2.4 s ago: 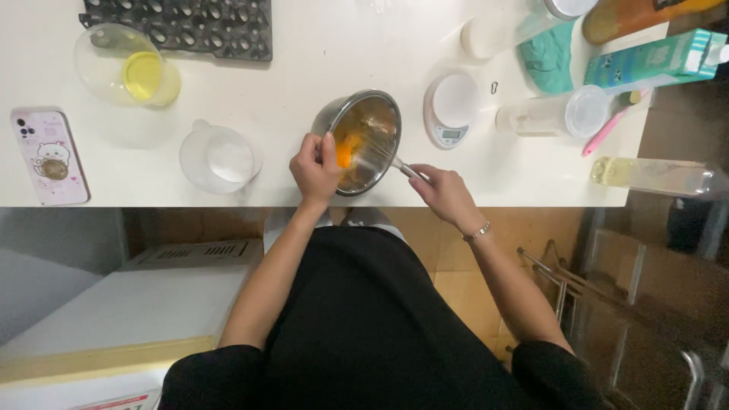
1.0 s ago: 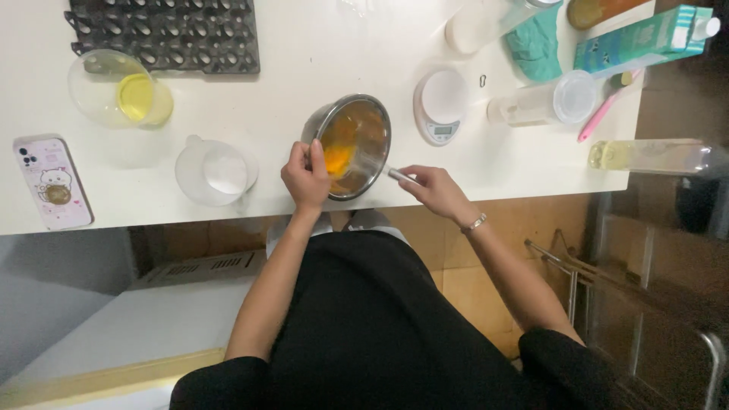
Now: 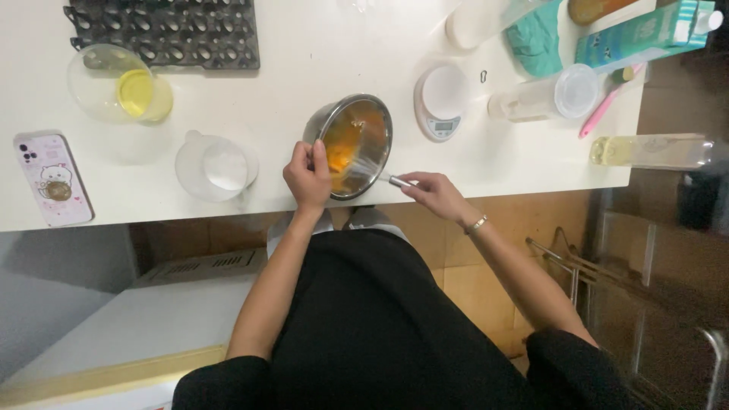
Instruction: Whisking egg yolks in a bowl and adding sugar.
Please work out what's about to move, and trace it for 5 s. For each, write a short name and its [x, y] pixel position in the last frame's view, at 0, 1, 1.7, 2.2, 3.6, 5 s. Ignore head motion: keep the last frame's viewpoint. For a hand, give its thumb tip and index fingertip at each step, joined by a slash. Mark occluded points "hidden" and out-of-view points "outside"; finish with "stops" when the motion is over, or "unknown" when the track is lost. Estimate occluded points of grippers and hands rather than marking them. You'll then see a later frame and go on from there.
metal wire whisk: [380, 175] [385, 176] [393, 168] [380, 191] [390, 174] [381, 197]
right hand: [405, 187]/[403, 178] [403, 196]/[402, 189] [405, 196]/[404, 192] [404, 196]/[406, 191] [402, 201]/[403, 197] [401, 210]/[397, 218]

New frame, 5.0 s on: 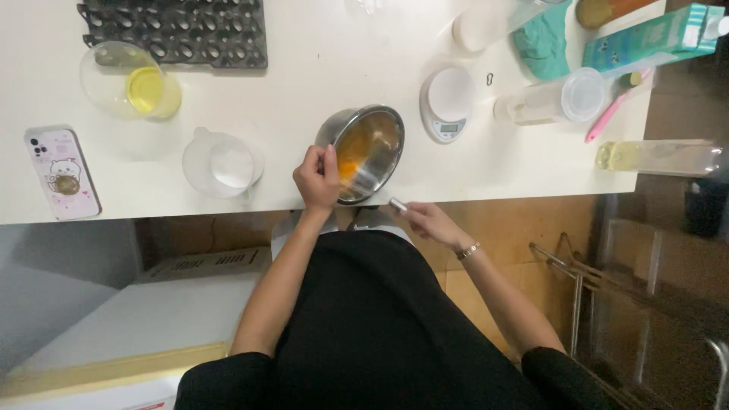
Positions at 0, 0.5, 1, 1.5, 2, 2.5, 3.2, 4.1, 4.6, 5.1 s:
small stainless steel mixing bowl with egg yolks: [361, 154] [360, 157] [362, 157] [360, 154] [358, 154] [359, 149] [357, 141] [348, 144] [349, 137] [347, 143]
metal wire whisk: [385, 197] [392, 186] [387, 197] [375, 205] [385, 187] [382, 189] [371, 192] [383, 172] stops
left hand: [331, 148]/[327, 165] [329, 148]/[325, 165] [327, 148]/[324, 165] [316, 147]/[316, 165] [307, 148]/[313, 165] [316, 147]/[320, 164] [311, 146]/[313, 166] stops
right hand: [406, 210]/[401, 218] [403, 210]/[401, 220] [404, 209]/[393, 219] [396, 209]/[386, 223] [397, 208]/[390, 222] [398, 203]/[390, 220] [394, 201]/[386, 200] [400, 194]/[397, 197] stops

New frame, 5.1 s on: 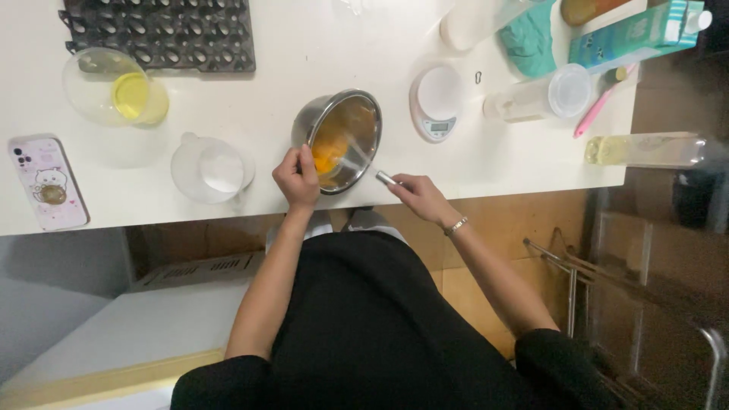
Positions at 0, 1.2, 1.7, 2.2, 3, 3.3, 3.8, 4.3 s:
small stainless steel mixing bowl with egg yolks: [338, 141] [347, 138] [367, 121] stops
metal wire whisk: [374, 170] [375, 173] [381, 166] [352, 157] [345, 162] [347, 159] [344, 159] [350, 151]
cut green lime piece: [616, 75] [616, 75] [616, 75] [616, 75] [611, 77] [611, 73] [670, 96] [500, 130]
left hand: [304, 143]/[304, 165] [306, 141]/[309, 158] [372, 179]/[373, 147] [353, 165]/[349, 159] [348, 168]/[342, 164] [347, 168]/[343, 163] [345, 167]/[340, 160] [353, 157]/[349, 145]
right hand: [390, 189]/[391, 192] [394, 190]/[395, 198] [407, 196]/[404, 160] [624, 93]/[632, 95] [594, 71]/[619, 73] [598, 69]/[613, 71] [653, 91]/[675, 89] [492, 139]/[509, 108]

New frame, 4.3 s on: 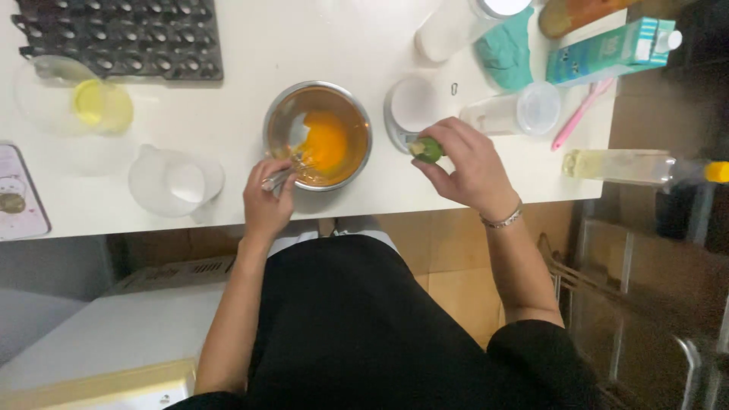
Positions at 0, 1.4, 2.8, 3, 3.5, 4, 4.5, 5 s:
small stainless steel mixing bowl with egg yolks: [318, 134] [318, 134] [318, 134] [318, 134] [302, 144] [305, 147] stops
metal wire whisk: [287, 170] [290, 170] [331, 170] [330, 161] [343, 163] [341, 176] [344, 182] [353, 162]
cut green lime piece: [427, 149] [467, 152] [548, 98] stops
left hand: [291, 176]/[284, 164] [294, 178]/[287, 166] [344, 192]/[345, 180] [308, 188]/[296, 168] [260, 164]/[257, 173] [273, 167]/[269, 172] stops
right hand: [421, 158]/[432, 127] [461, 157]/[457, 141] [363, 206]/[361, 176] [360, 190]/[347, 167] [369, 185]/[364, 166] [376, 189]/[374, 176] [374, 196]/[371, 187] [378, 189]/[377, 179]

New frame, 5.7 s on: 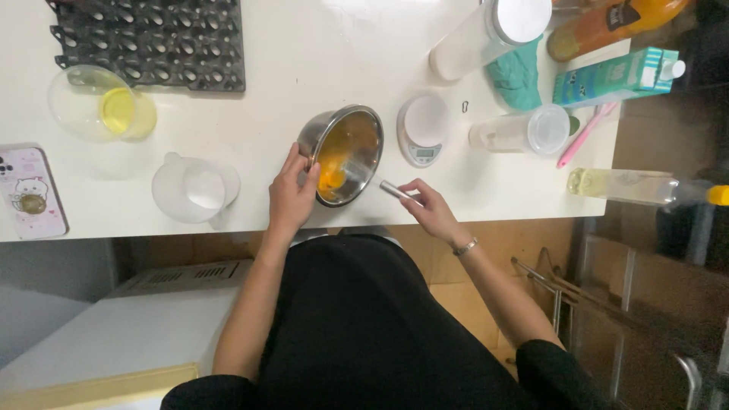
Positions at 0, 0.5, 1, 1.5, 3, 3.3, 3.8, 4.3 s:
metal wire whisk: [375, 181] [369, 196] [370, 187] [379, 172] [367, 189] [367, 185] [364, 183] [360, 190]

